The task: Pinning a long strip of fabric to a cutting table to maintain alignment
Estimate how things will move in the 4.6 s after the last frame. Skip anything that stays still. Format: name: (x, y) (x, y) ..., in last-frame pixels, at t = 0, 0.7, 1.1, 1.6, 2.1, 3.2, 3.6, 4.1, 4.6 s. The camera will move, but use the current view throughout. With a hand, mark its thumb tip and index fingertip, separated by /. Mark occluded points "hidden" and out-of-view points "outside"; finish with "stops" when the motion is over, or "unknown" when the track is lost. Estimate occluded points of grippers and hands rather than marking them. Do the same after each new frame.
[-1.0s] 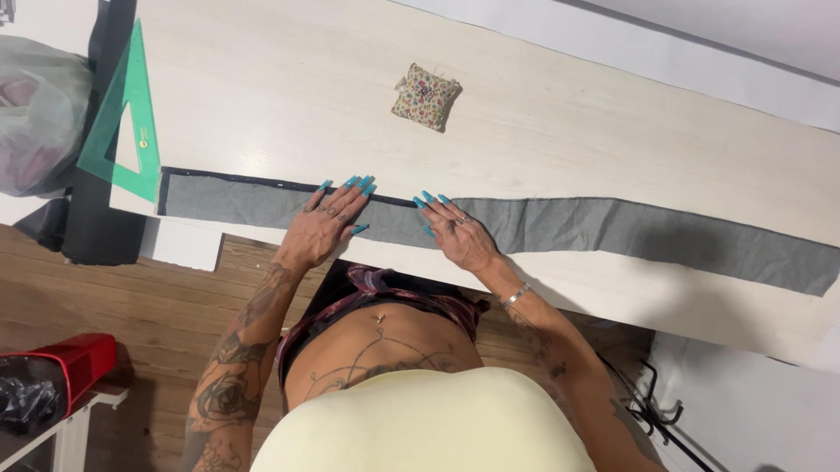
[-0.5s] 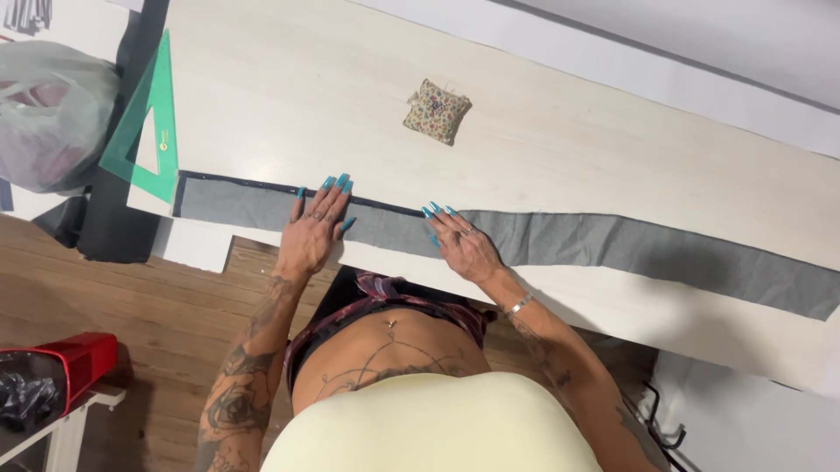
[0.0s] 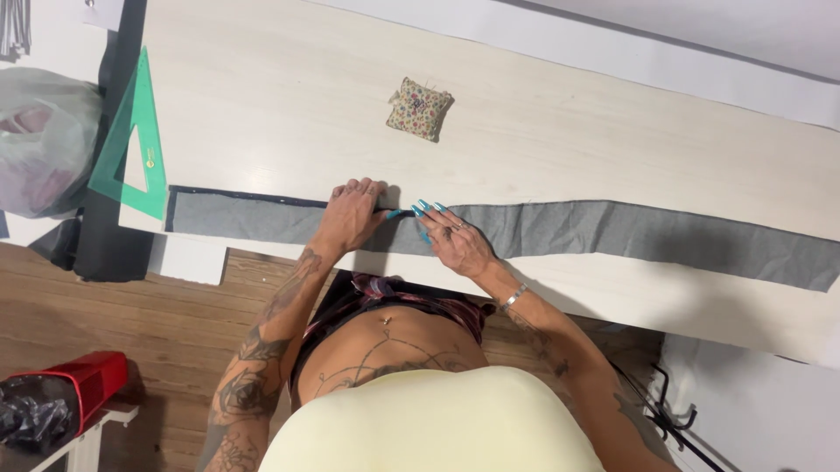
left hand: (390, 217)/(383, 193) (390, 212)/(388, 206) (391, 209)/(389, 203) (392, 209)/(389, 204) (390, 210)/(388, 205) (389, 212)/(390, 208) (388, 218)/(392, 203) (396, 225)/(400, 218) (403, 223)/(405, 216)
right hand: (427, 235)/(431, 234) (433, 232)/(436, 230) (430, 213)/(431, 211) (415, 201)/(416, 202) (414, 202)/(417, 204) (404, 209)/(409, 209) (409, 206)/(410, 207) (412, 209)/(415, 215) (413, 211)/(418, 217)

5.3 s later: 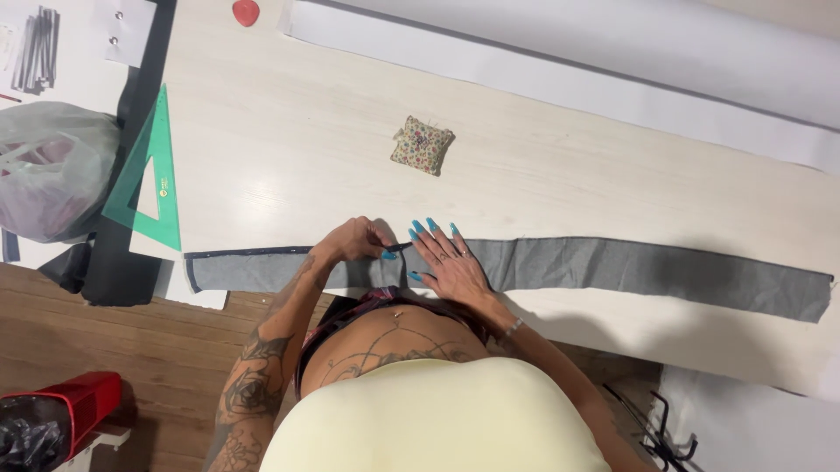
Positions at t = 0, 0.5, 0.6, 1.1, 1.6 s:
long grey fabric strip: (500, 264) (500, 268) (500, 268) (500, 277) (497, 280)
left hand: (393, 259)/(396, 249) (335, 254)/(333, 246) (330, 252)/(328, 244) (284, 236)/(276, 233) (257, 219)/(254, 191)

